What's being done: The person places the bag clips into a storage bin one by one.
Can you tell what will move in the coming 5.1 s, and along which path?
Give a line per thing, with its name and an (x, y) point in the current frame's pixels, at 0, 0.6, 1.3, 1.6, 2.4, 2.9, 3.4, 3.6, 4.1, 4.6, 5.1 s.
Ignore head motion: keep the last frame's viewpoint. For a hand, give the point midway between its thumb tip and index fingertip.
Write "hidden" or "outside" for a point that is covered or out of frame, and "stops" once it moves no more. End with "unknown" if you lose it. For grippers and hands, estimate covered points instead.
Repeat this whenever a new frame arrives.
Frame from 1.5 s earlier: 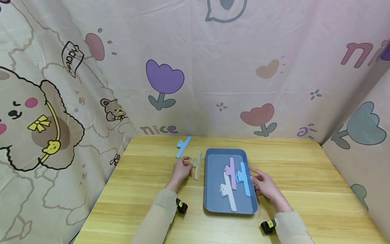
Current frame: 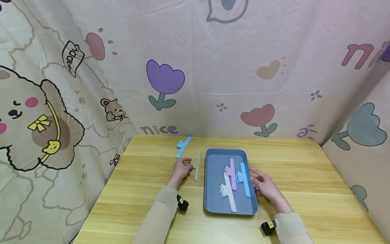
translucent yellow bag clip: (197, 166) (197, 167) (196, 164) (197, 161) (210, 163) (216, 165) (217, 166) (217, 167) (219, 168) stops
left hand: (188, 164) (188, 164) (186, 162) (187, 160) (200, 161) (206, 162) (209, 163) (210, 163) (213, 165) (212, 167) (199, 162)

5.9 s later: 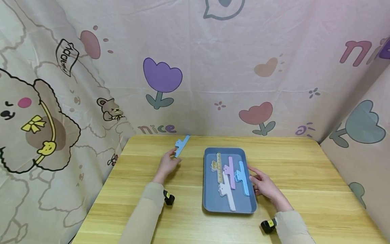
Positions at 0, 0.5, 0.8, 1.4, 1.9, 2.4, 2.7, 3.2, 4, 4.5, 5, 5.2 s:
light blue bag clip: (182, 146) (181, 146) (181, 148) (182, 147) (182, 147) (182, 147) (182, 150) (183, 154) (184, 155) (192, 157) (202, 164) (208, 170)
left hand: (174, 155) (174, 155) (172, 153) (173, 150) (174, 151) (175, 151) (174, 153) (173, 155) (174, 155) (182, 156) (192, 163) (197, 168)

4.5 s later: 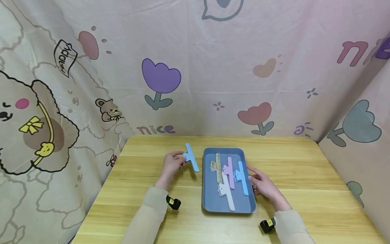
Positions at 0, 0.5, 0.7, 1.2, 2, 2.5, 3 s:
light blue bag clip: (191, 157) (202, 165) (207, 170) (211, 181) (213, 187) (212, 189) (212, 190)
left hand: (181, 157) (191, 163) (196, 168) (201, 180) (204, 184) (206, 189) (204, 185)

